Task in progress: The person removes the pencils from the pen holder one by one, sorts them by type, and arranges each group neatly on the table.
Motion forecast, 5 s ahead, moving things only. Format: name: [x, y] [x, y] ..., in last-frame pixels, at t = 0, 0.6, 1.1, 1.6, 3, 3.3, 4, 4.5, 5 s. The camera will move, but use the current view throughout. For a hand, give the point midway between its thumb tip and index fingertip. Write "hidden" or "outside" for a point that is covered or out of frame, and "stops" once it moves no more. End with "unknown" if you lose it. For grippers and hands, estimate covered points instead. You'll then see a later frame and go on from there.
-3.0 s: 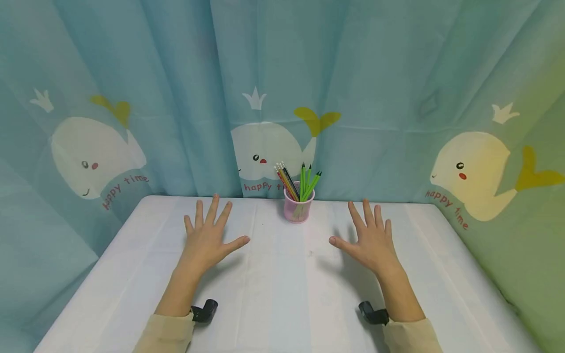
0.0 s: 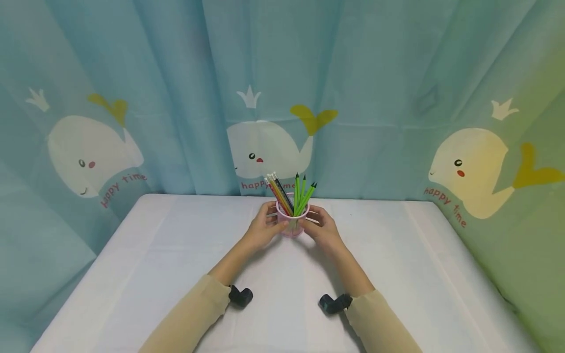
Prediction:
pink pen holder: [292, 218] [291, 227] [289, 236] [290, 246] stops
green pencil: [305, 202] [303, 209] [302, 218] [303, 227] [307, 230] [316, 224] [335, 215] [341, 221] [339, 228]
green pencil: [302, 194] [301, 202] [298, 211] [298, 219] [300, 224] stops
left hand: [283, 212] [280, 223] [278, 231] [278, 240] stops
right hand: [303, 214] [302, 224] [302, 233] [303, 241] [314, 225] [323, 218] [344, 207] [344, 209] [340, 212]

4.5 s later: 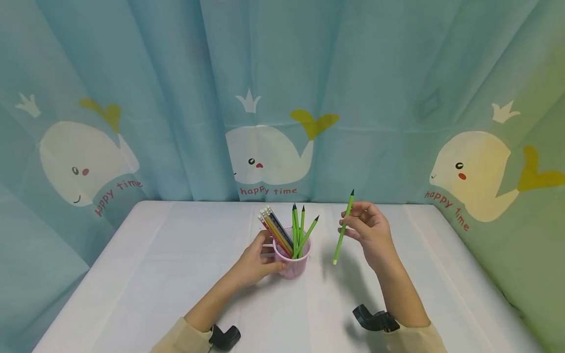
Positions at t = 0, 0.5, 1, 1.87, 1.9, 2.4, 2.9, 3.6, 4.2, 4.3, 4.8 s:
green pencil: [344, 227] [342, 234] [338, 241] [334, 255] [334, 255] [334, 260] [336, 263] stops
right hand: [347, 215] [342, 217] [338, 224] [330, 236] [330, 237] [330, 242] [331, 246] [330, 243] [318, 233] [316, 232] [311, 237]

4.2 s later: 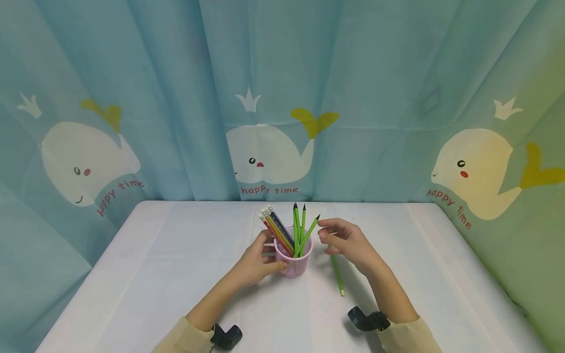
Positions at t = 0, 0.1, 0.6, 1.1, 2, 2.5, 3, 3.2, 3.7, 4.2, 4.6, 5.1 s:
green pencil: [308, 235] [308, 235] [309, 237] [311, 238] [318, 232] [325, 225] [334, 223] [336, 222] [341, 222] [347, 225] [352, 229] [351, 238]
right hand: [319, 232] [317, 231] [312, 236] [313, 237] [325, 229] [333, 215] [345, 209] [347, 208] [348, 209] [353, 211] [355, 214] [352, 223]

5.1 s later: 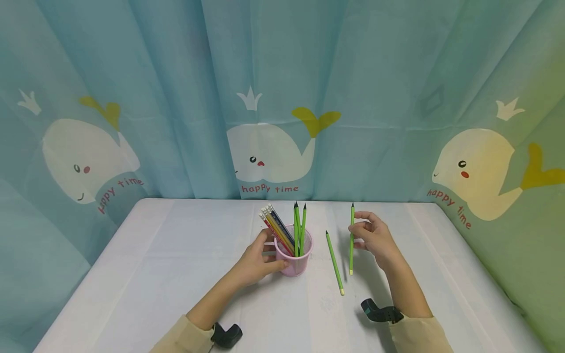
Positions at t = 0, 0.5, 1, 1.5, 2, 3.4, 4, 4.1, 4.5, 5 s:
green pencil: [351, 238] [351, 244] [343, 250] [343, 255] [337, 270] stops
right hand: [352, 223] [349, 227] [343, 232] [340, 237] [340, 239] [312, 229] [305, 231] [305, 231] [303, 232] [300, 229]

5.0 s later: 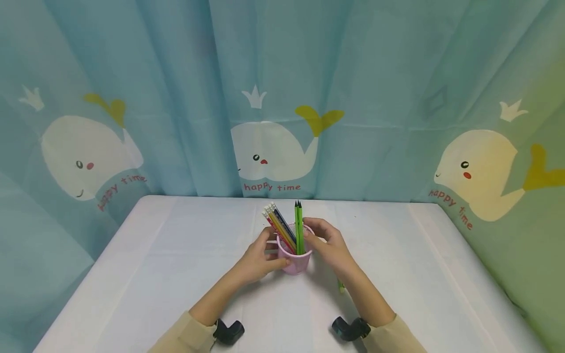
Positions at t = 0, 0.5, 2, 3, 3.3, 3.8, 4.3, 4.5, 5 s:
green pencil: [301, 227] [303, 227] [329, 217] [337, 224] [343, 226] [346, 234] [348, 239] [348, 242] [347, 249]
right hand: [302, 227] [304, 223] [336, 205] [339, 210] [343, 211] [346, 219] [347, 224] [345, 228] [344, 234]

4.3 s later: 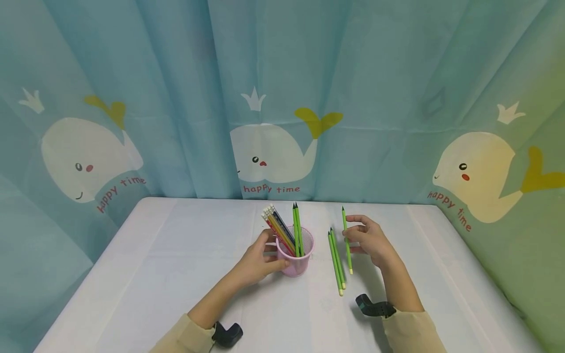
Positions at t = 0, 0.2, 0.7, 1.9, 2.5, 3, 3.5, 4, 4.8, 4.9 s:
green pencil: [347, 240] [347, 243] [346, 250] [342, 260] stops
green pencil: [299, 229] [299, 229] [299, 229] [299, 229] [299, 229] [299, 230] [302, 228] [311, 225] [334, 218] [338, 218]
right hand: [346, 225] [345, 229] [343, 236] [339, 241] [322, 228] [299, 233] [302, 229] [313, 222] [335, 210] [338, 209]

